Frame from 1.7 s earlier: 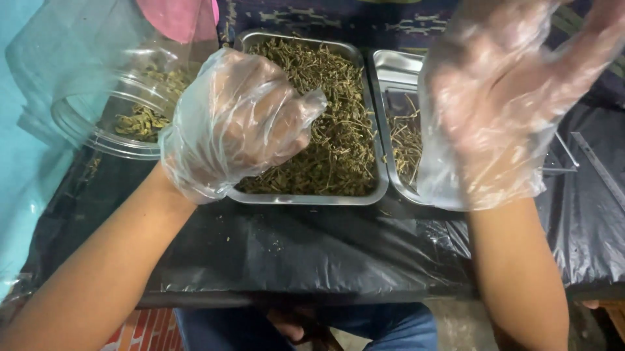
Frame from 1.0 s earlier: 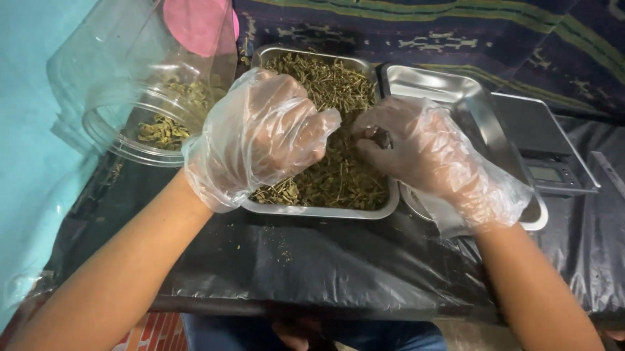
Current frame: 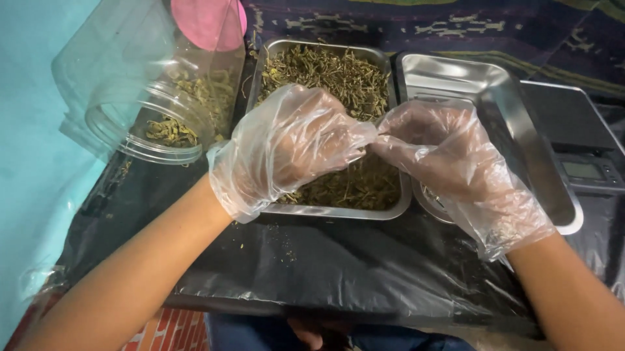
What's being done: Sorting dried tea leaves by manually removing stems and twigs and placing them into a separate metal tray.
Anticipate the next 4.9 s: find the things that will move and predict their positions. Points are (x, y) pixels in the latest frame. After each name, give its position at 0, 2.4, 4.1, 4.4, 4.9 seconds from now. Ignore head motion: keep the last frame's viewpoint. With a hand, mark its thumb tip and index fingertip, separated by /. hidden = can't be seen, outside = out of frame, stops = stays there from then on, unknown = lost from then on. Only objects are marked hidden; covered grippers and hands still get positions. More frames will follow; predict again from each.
left hand: (351, 126)/(357, 128) (326, 118)/(329, 104) (188, 139)/(171, 140) (172, 148)/(178, 126) (210, 157)/(208, 160)
right hand: (378, 147)/(387, 132) (372, 108)/(374, 109) (385, 137)/(395, 131) (399, 133)/(378, 140) (388, 138)/(392, 127)

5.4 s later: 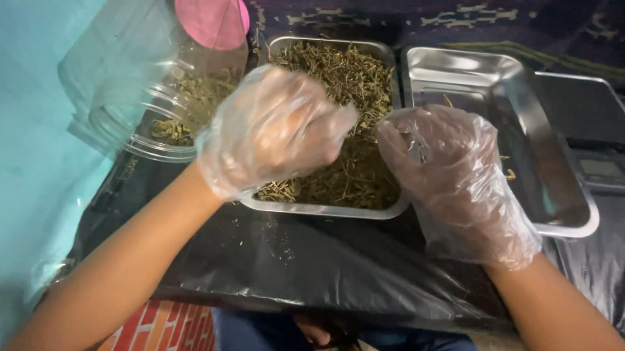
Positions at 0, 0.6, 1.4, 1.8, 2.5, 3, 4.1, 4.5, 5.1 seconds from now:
left hand: (280, 87)/(298, 98) (271, 115)/(292, 102) (284, 127)/(298, 112) (324, 130)/(337, 115) (290, 135)/(299, 117) (261, 155)/(267, 144) (261, 161)/(267, 153) (272, 146)/(279, 138) (307, 113)/(317, 105)
right hand: (382, 126)/(393, 120) (328, 157)/(324, 137) (357, 134)/(362, 129) (448, 115)/(445, 133) (358, 160)/(363, 159) (360, 170)/(362, 179) (341, 158)/(343, 155) (453, 105)/(454, 107) (385, 137)/(379, 136)

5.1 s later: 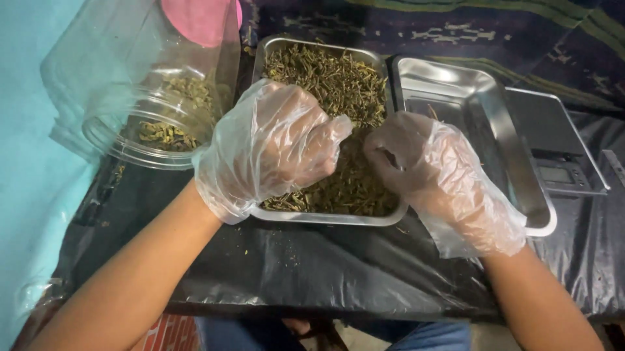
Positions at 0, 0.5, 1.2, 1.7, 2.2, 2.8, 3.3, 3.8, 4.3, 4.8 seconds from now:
thin dried tea stem: hidden hidden (469, 140) (476, 157) hidden hidden hidden hidden hidden hidden
left hand: (319, 136)/(328, 128) (329, 139)/(341, 136) (322, 143)/(347, 131) (323, 136)/(354, 118) (319, 133)/(329, 136) (307, 125)/(340, 113) (311, 128)/(342, 130) (285, 117)/(246, 127) (314, 131)/(342, 121) (315, 128)/(343, 133)
right hand: (381, 152)/(375, 151) (374, 152)/(375, 158) (482, 128)/(480, 142) (488, 155)/(486, 164) (378, 144)/(377, 133) (380, 142)/(377, 131) (440, 136)/(450, 138) (397, 148)/(391, 135) (453, 137)/(451, 146) (403, 148)/(404, 144)

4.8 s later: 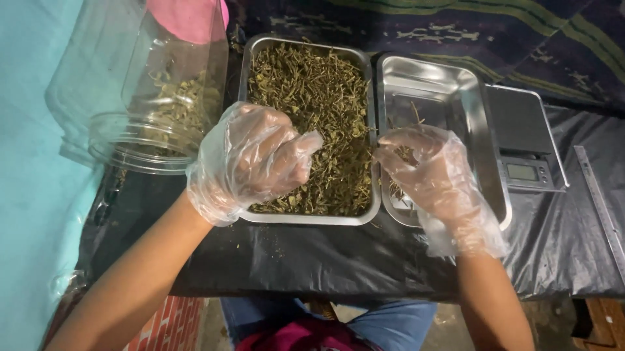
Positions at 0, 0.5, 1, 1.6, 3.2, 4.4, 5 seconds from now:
thin dried tea stem: hidden (368, 145) (374, 142) (376, 160) hidden hidden hidden
left hand: (293, 139)/(316, 146) (301, 149)/(311, 145) (299, 141)/(311, 142) (298, 143)/(315, 141) (307, 154)/(315, 142) (301, 136)/(306, 130) (290, 123)/(307, 125)
right hand: (378, 146)/(380, 143) (374, 145)/(371, 149) (419, 167)/(404, 143) (388, 164)/(387, 161) (430, 138)/(476, 82) (334, 160)/(328, 147) (327, 143)/(326, 140)

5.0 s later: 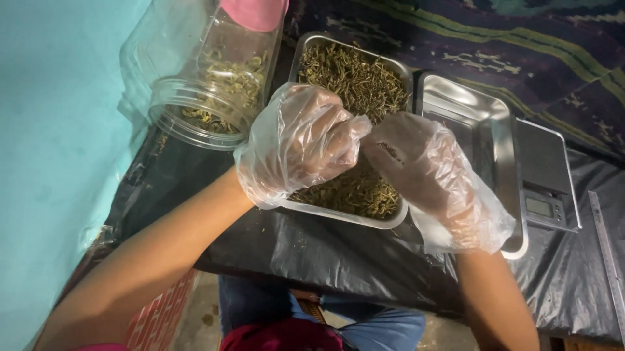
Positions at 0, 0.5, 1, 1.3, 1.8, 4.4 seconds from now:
left hand: (337, 119)/(360, 123) (338, 127)/(357, 121) (305, 88)/(293, 114) (287, 94)/(282, 119) (247, 130)/(251, 138) (345, 127)/(360, 130)
right hand: (365, 145)/(364, 142) (359, 141)/(359, 154) (370, 152)/(364, 138) (336, 171)/(340, 164) (312, 190)/(312, 171) (385, 154)/(412, 124)

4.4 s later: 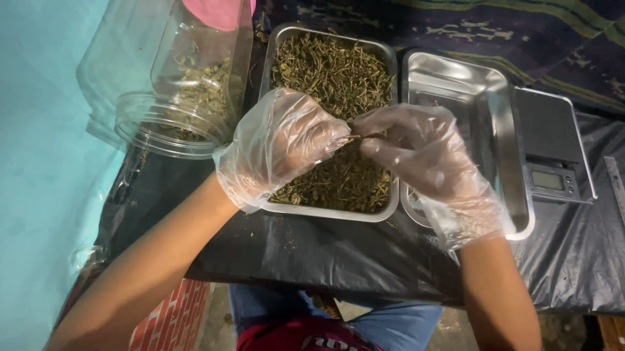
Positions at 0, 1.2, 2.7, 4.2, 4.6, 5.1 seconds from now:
long dried tea twig: (348, 138) (357, 139) (371, 142) hidden hidden hidden
left hand: (327, 120)/(340, 122) (338, 115)/(344, 121) (331, 121)/(338, 126) (332, 124)/(329, 101) (332, 123)/(324, 108) (318, 119)/(331, 91)
right hand: (369, 144)/(389, 111) (375, 140)/(372, 135) (436, 143)/(435, 149) (319, 165)/(329, 100) (335, 130)/(328, 94) (362, 99)/(355, 92)

